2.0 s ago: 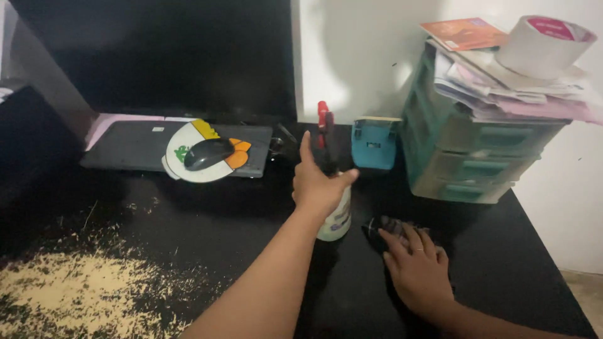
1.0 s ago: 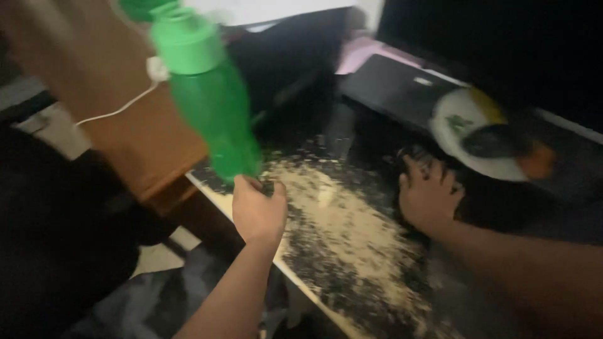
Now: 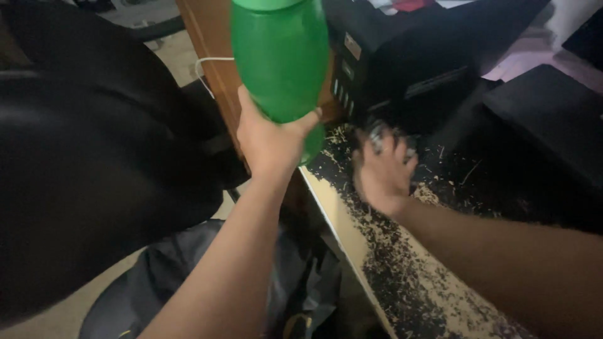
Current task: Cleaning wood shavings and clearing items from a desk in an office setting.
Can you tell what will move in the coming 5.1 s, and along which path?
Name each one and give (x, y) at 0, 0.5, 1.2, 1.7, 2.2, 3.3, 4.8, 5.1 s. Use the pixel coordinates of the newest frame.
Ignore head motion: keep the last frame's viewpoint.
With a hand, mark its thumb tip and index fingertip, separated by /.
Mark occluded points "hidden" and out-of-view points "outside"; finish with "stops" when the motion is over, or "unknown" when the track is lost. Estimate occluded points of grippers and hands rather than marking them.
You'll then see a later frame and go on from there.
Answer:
green plastic water bottle: (281, 58) (308, 77) (417, 103) (415, 101) (436, 78) stops
dark plaid cloth: (386, 146) (375, 201) (520, 238) (496, 193) (496, 191) (461, 120) (582, 279) (484, 308)
left hand: (320, 112)/(269, 86) (344, 146)/(290, 112) (431, 165)/(390, 120) (394, 200)/(355, 160) (404, 209)/(362, 179) (400, 254)/(393, 169) (404, 250)/(378, 195) (390, 258)/(360, 210)
right hand: (359, 153)/(364, 131) (352, 222)/(343, 195) (503, 256)/(507, 227) (470, 204)/(477, 180) (465, 208)/(483, 186) (450, 136)/(452, 117) (548, 292)/(585, 280) (469, 323)/(484, 304)

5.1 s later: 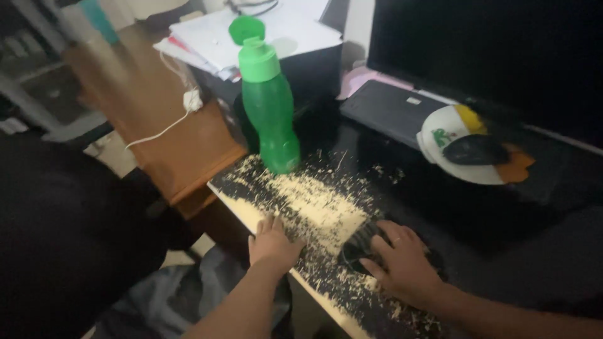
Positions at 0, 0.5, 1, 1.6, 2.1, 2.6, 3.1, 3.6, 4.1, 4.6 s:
dark plaid cloth: (372, 247) (294, 219) (249, 188) (258, 202) (380, 231) (448, 255) (418, 200) (372, 145) (386, 149) (482, 209)
left hand: (303, 240)/(274, 214) (252, 230)/(245, 216) (209, 224)/(198, 213) (236, 242)/(222, 224) (352, 261)/(339, 231) (410, 257)/(399, 228) (374, 228)/(363, 204) (344, 192)/(336, 171) (347, 200)/(341, 178) (396, 249)/(384, 220)
right hand: (365, 261)/(372, 244) (277, 239)/(271, 221) (232, 202)/(231, 187) (251, 217)/(244, 199) (376, 255)/(374, 226) (442, 281)/(445, 245) (414, 221)/(410, 195) (368, 158)/(371, 139) (381, 165)/(381, 146) (478, 233)/(476, 210)

